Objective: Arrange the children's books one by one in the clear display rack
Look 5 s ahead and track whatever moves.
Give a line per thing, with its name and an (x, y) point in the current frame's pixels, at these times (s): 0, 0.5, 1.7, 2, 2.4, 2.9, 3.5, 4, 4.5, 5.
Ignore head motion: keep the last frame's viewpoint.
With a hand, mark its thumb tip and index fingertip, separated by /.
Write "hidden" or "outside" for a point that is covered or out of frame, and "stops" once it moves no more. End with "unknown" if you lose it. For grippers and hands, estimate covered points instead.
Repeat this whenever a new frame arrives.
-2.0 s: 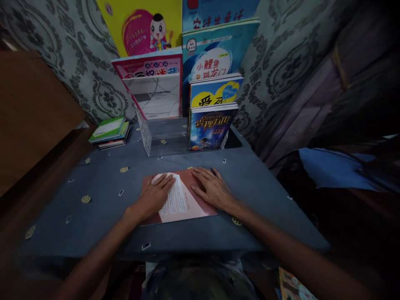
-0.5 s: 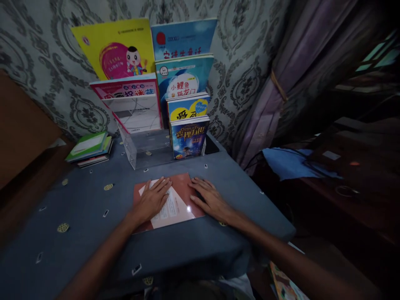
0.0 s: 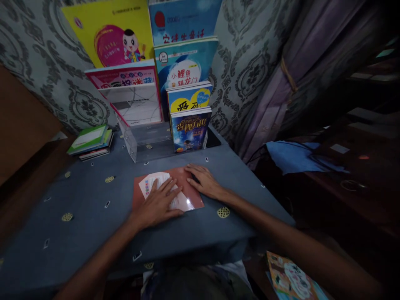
orange-bordered children's picture book: (166, 192) (166, 192) (181, 177) (181, 179) (171, 179) (166, 186) (170, 190) (175, 191) (179, 192) (180, 193)
left hand: (181, 211)/(182, 186) (182, 199)/(185, 186) (188, 192)/(190, 191) (188, 192)/(189, 192) (187, 193)/(186, 192) (154, 178)/(156, 173) (156, 189)/(150, 190) (176, 224)/(180, 208) (176, 220)/(180, 211) (176, 218)/(181, 212)
right hand: (188, 179)/(182, 169) (187, 172)/(181, 165) (199, 181)/(192, 183) (198, 186)/(196, 189) (197, 195)/(193, 196) (201, 185)/(194, 187) (193, 163)/(188, 164) (196, 168)/(187, 164) (202, 224)/(183, 222) (198, 216)/(181, 214)

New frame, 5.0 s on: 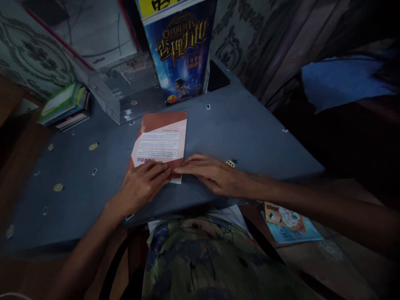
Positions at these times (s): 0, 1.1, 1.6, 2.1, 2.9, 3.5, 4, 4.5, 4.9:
orange-bordered children's picture book: (159, 147) (160, 147) (161, 148) (163, 149) (167, 175) (162, 184) (166, 200) (186, 106) (192, 144)
left hand: (166, 178)/(173, 171) (160, 168)/(164, 158) (156, 160)/(152, 143) (155, 159)/(153, 143) (153, 167)/(160, 156) (149, 173)/(161, 163) (157, 183)/(171, 175) (112, 115)/(139, 120) (161, 129)/(156, 129)
right hand: (192, 174)/(172, 173) (197, 181)/(176, 186) (176, 135)/(169, 126) (175, 129)/(168, 118) (201, 200)/(191, 173) (203, 197)/(192, 191) (216, 208)/(193, 203) (242, 119)/(231, 141) (218, 148)/(214, 147)

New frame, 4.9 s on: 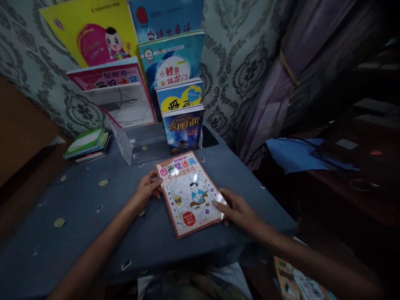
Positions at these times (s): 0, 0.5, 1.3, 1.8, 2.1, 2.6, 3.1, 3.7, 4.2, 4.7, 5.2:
orange-bordered children's picture book: (190, 193) (188, 194) (188, 193) (188, 195) (187, 196) (178, 195) (174, 199) (175, 198) (175, 198) (177, 196) (177, 185)
left hand: (167, 178)/(162, 175) (162, 178)/(162, 174) (161, 177)/(163, 172) (161, 176)/(164, 171) (163, 178)/(164, 171) (161, 172)/(165, 166) (201, 181)/(190, 174) (198, 176)/(192, 181) (202, 180)/(193, 180) (179, 236)/(188, 200) (184, 216)/(193, 193)
right hand: (210, 201)/(207, 197) (209, 208)/(209, 198) (168, 180)/(160, 172) (178, 174)/(174, 163) (191, 169)/(185, 160) (198, 162)/(190, 157) (202, 156)/(197, 157) (203, 153)/(199, 156) (201, 160)/(199, 166) (196, 168)/(190, 167) (193, 165)/(185, 161)

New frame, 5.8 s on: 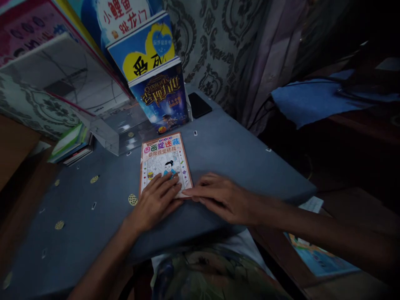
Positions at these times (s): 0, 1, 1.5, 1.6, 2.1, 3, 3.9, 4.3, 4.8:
orange-bordered children's picture book: (165, 167) (164, 169) (161, 172) (160, 173) (157, 176) (167, 171) (170, 173) (154, 169) (134, 163)
left hand: (179, 200)/(183, 186) (176, 201)/(182, 192) (175, 217)/(182, 200) (162, 218)/(167, 201) (138, 218)/(144, 205) (150, 164)/(149, 156) (141, 153)/(144, 153) (118, 149)/(130, 151) (87, 146)/(107, 152)
right hand: (198, 199)/(180, 196) (198, 202)/(183, 199) (199, 209)/(185, 205) (199, 208)/(185, 205) (177, 208)/(167, 200) (165, 151)/(169, 138) (169, 151)/(172, 138) (163, 149)/(169, 136) (146, 146)/(151, 144)

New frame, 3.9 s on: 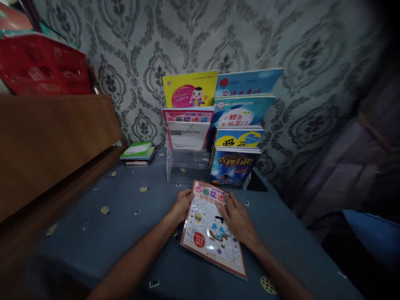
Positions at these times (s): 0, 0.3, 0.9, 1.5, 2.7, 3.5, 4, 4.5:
orange-bordered children's picture book: (212, 225) (205, 214) (205, 202) (200, 200) (205, 198) (205, 195) (195, 187) (188, 178)
left hand: (199, 193)/(197, 193) (190, 182)/(191, 186) (184, 173)/(185, 181) (173, 187)/(180, 189) (180, 190)/(182, 187) (184, 191)/(184, 187) (179, 184)/(178, 181) (175, 178)/(172, 175)
right hand: (217, 204)/(222, 193) (220, 201)/(221, 191) (223, 197)/(217, 194) (225, 210)/(222, 213) (223, 210)/(220, 210) (223, 207)/(219, 206) (216, 199)/(212, 196) (204, 183)/(202, 184)

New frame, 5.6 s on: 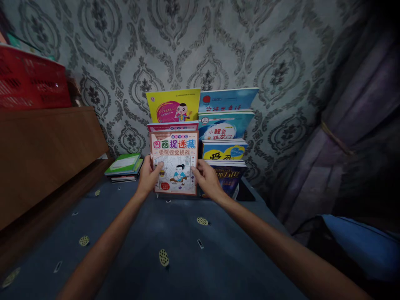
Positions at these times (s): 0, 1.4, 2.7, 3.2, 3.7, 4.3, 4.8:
orange-bordered children's picture book: (175, 163) (170, 127) (175, 141) stops
left hand: (163, 163)/(158, 158) (160, 133)/(152, 132) (158, 140)/(157, 138) (157, 137)/(156, 140) (156, 139)/(156, 138) (156, 135)/(156, 137) (155, 134)/(157, 140)
right hand: (191, 167)/(189, 167) (192, 134)/(190, 134) (196, 136)/(190, 126) (195, 136)/(188, 126) (195, 138)/(188, 130) (189, 137)/(182, 128) (189, 139)/(182, 131)

